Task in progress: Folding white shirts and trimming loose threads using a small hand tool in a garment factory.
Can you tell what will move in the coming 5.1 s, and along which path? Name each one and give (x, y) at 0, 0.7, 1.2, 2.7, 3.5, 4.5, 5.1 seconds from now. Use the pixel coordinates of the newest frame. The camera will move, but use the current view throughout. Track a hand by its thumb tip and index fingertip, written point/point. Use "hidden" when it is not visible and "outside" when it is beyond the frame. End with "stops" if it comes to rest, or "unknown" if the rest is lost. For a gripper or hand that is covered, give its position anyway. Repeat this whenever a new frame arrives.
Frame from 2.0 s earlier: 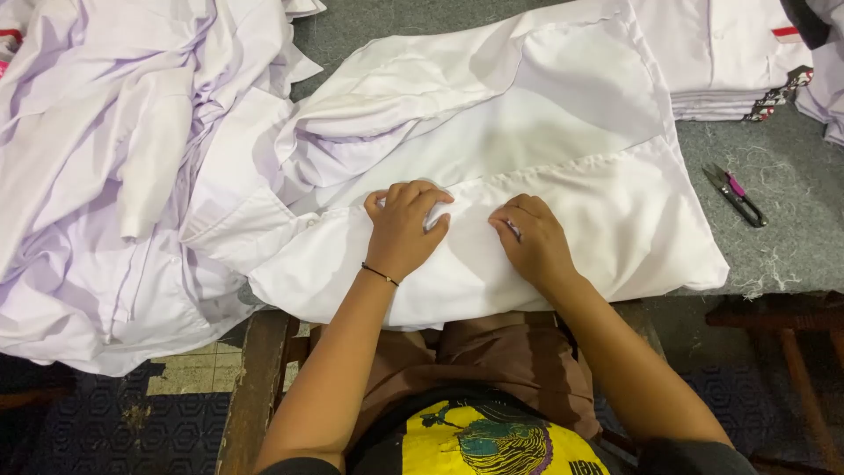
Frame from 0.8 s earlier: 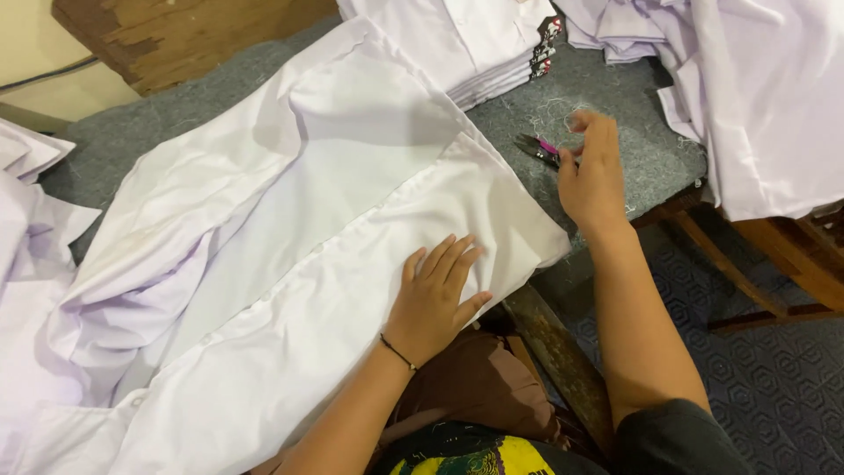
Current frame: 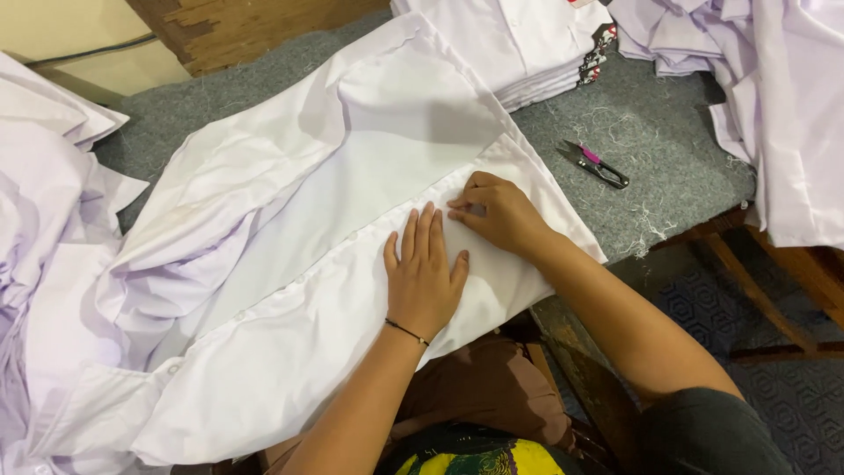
left hand: (464, 254)/(440, 217) (461, 260)/(441, 221) (407, 305)/(393, 272) (485, 284)/(477, 247) (514, 253)/(498, 213) stops
right hand: (456, 213)/(458, 208) (587, 137)/(585, 150) (465, 215)/(461, 210) (565, 179)/(568, 185) (519, 209)/(528, 208) (549, 210)/(552, 205) (515, 226)/(516, 215)

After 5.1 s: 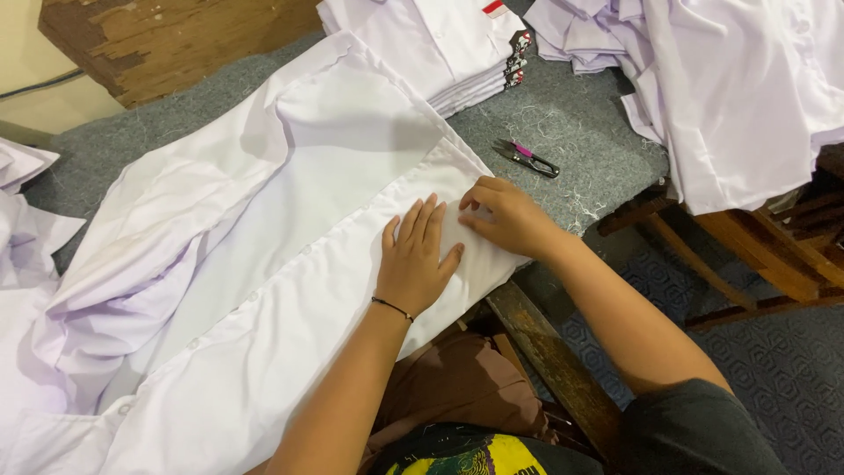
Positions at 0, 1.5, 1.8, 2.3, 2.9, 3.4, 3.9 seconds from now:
white short-sleeved shirt with chest badge: (310, 247) (303, 252) (316, 242) (322, 242) (318, 245) (314, 252) (312, 266)
left hand: (460, 245)/(443, 209) (416, 231)/(399, 196) (387, 211)/(375, 192) (376, 214)/(375, 189) outside outside outside
right hand: (464, 220)/(464, 210) (500, 207)/(520, 210) (482, 190)/(499, 187) (466, 144)/(484, 153) (469, 151)/(489, 155) (481, 160)/(506, 169) (487, 184)/(513, 189)

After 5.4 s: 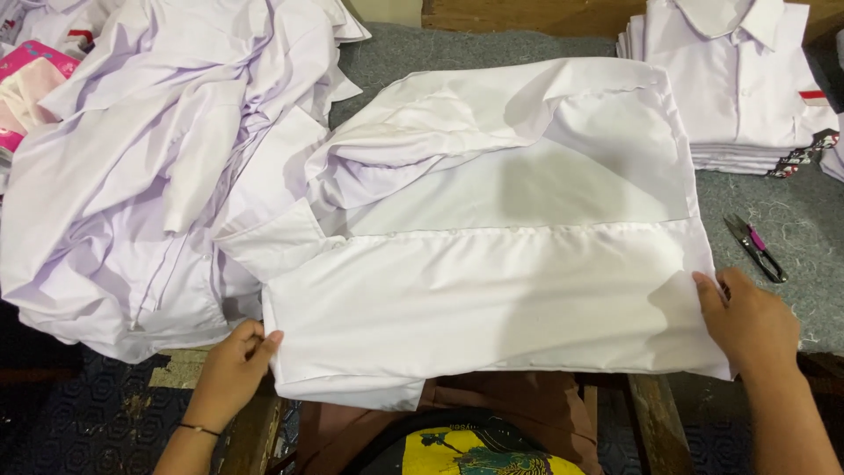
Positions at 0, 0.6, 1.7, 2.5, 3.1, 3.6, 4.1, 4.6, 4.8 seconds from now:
white short-sleeved shirt with chest badge: (488, 231) (502, 228) (502, 203) (501, 249) stops
left hand: (280, 335)/(265, 357) (300, 155)/(295, 143) (290, 156)/(251, 118) (397, 280)/(404, 251) (387, 165)/(349, 110) (387, 172)/(371, 113) (485, 302)/(496, 283) (479, 258)/(484, 259) (481, 254)/(483, 257)
right hand: (702, 280)/(719, 297) (662, 99)/(672, 108) (706, 156)/(697, 156) (645, 197)/(648, 194) (717, 287)/(701, 293) (531, 319)/(515, 301) (521, 291)/(518, 293) (538, 370)/(537, 358) (578, 313)/(577, 272)

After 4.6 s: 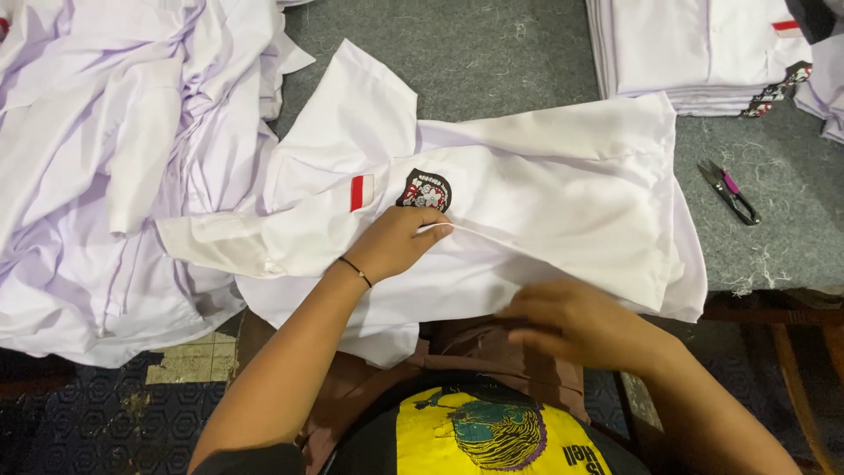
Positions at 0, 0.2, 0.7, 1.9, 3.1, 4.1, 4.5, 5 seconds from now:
white short-sleeved shirt with chest badge: (468, 222) (472, 217) (472, 220) (470, 225) (468, 221) (454, 183) (441, 177) (434, 180)
left hand: (446, 229)/(452, 229) (447, 225)/(450, 227) (447, 281)/(445, 274) (481, 246)/(477, 256) (476, 301)/(481, 270) (258, 25)/(243, 26) (239, 28)/(220, 36) (195, 145)/(203, 121)
right hand: (508, 338)/(508, 325) (549, 276)/(547, 235) (599, 295)/(591, 290) (621, 249)/(638, 208) (592, 229)/(595, 198) (642, 36)/(639, 51) outside/(578, 10) (583, 68)/(579, 48)

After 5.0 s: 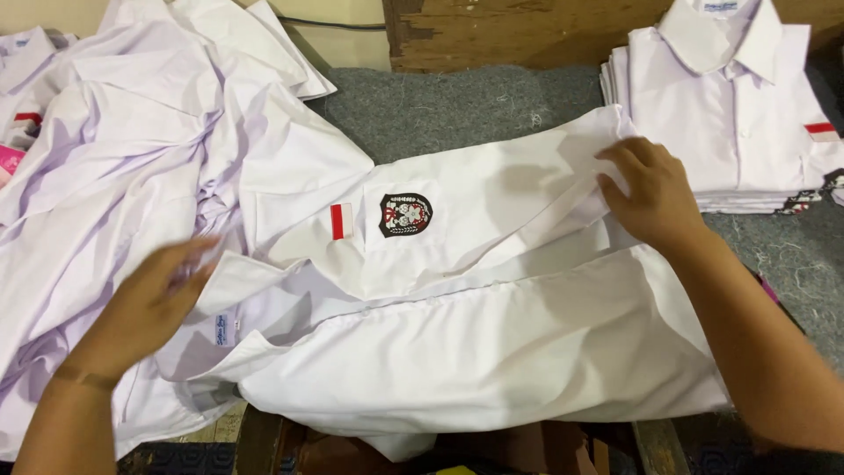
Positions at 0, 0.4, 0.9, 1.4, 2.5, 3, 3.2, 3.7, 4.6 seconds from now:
white short-sleeved shirt with chest badge: (448, 280) (454, 287) (452, 295) (431, 301) (435, 313) (441, 318) (441, 315) (430, 325) (428, 305)
left hand: (207, 271)/(217, 240) (212, 367)/(212, 311) (242, 391)/(226, 348) (158, 348)/(158, 326) (109, 368)/(133, 351) (132, 374)/(141, 347) (181, 385)/(210, 345) (86, 346)/(134, 317) (234, 159)/(222, 153)
right hand: (604, 178)/(600, 158) (656, 234)/(694, 224) (687, 288)/(723, 320) (651, 323)/(673, 339) (666, 270)/(643, 256) (655, 287)/(646, 280) (657, 285)/(646, 273) (641, 292)/(630, 281) (578, 166)/(575, 157)

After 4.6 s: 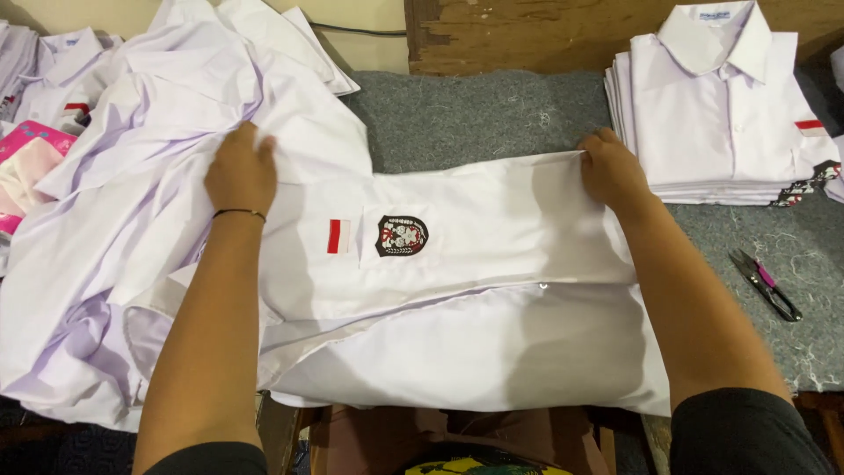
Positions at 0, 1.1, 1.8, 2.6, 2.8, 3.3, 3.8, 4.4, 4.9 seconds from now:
left hand: (268, 141)/(257, 135) (358, 302)/(376, 283) (330, 193)/(321, 162) (322, 202)/(304, 163) (321, 202)/(301, 162) (418, 186)/(415, 143) (394, 168)/(386, 136) (382, 159)/(379, 129) (413, 173)/(415, 145)
right hand: (584, 158)/(582, 150) (524, 284)/(538, 271) (599, 160)/(605, 142) (605, 143)/(607, 135) (596, 145)/(601, 129) (427, 199)/(420, 190) (523, 112)/(529, 90) (478, 130)/(479, 112) (438, 157)/(435, 152)

